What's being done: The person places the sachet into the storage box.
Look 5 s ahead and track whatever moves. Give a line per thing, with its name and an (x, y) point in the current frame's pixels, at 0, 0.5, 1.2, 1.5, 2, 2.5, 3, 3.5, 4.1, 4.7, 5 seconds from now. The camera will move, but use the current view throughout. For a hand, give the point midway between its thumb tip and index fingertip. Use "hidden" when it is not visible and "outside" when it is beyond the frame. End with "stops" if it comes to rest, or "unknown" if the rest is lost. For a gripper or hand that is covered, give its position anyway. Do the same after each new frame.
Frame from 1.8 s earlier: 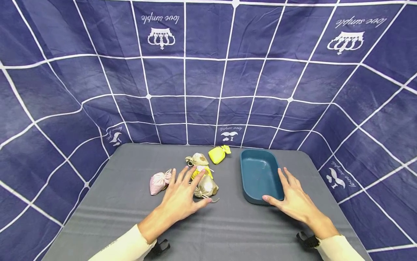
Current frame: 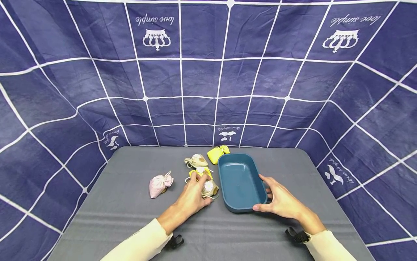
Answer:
beige sachet: (208, 188) (209, 186) (217, 169) (229, 163) (243, 161) (245, 169) stops
pink sachet: (159, 185) (159, 185) (159, 185) (159, 185) (159, 185) (159, 185) (159, 185) (160, 184) (162, 183) (167, 179) (175, 173)
left hand: (207, 192) (205, 187) (215, 169) (227, 164) (242, 158) (227, 163) (201, 169) (179, 175) (160, 186) (166, 181) (173, 174)

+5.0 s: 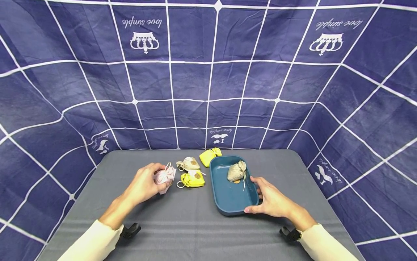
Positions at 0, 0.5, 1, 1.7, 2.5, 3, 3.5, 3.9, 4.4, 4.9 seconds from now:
pink sachet: (165, 177) (181, 171) (202, 166) (223, 161) (224, 169) stops
left hand: (163, 178) (181, 171) (201, 166) (221, 162) (224, 162) (216, 163) (206, 170) (196, 175) (190, 178) (191, 180)

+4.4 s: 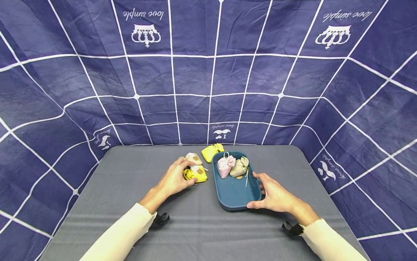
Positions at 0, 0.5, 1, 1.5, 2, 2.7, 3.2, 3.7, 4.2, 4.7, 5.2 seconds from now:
yellow sachet: (197, 174) (197, 174) (198, 173) (198, 173) (197, 170) (204, 166) (219, 166) (233, 169) (243, 173) (245, 174) (244, 182)
left hand: (192, 174) (194, 176) (194, 175) (194, 174) (193, 172) (201, 166) (216, 167) (232, 170) (240, 172) (243, 172) (244, 172)

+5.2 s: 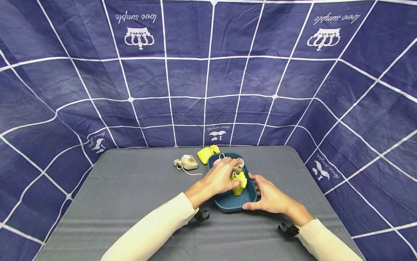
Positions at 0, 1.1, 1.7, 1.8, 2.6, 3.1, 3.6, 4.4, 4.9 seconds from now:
beige sachet: (188, 162) (188, 162) (188, 162) (188, 162) (188, 163) (189, 162) (190, 163) (189, 167) (187, 173)
left hand: (240, 173) (209, 164) (196, 160) (195, 159) (185, 161) (186, 162) (187, 163) (186, 166) (188, 170)

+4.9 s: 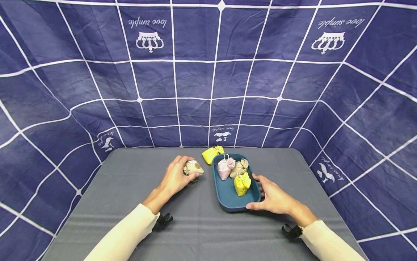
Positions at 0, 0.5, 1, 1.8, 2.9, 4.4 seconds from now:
beige sachet: (194, 168) (201, 171) (211, 171) (222, 173) (227, 178) (228, 185)
left hand: (193, 169) (200, 171) (210, 171) (220, 172) (227, 178) (210, 157)

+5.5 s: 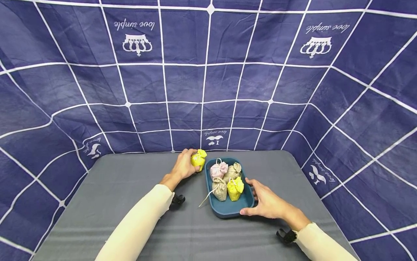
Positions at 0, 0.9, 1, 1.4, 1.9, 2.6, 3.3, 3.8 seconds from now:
yellow sachet: (198, 159) (195, 163) (197, 164) (204, 169) (219, 180) (231, 192) (234, 201) (235, 201)
left hand: (195, 160) (195, 162) (195, 163) (203, 169) (218, 180) (232, 192) (234, 196) (229, 192)

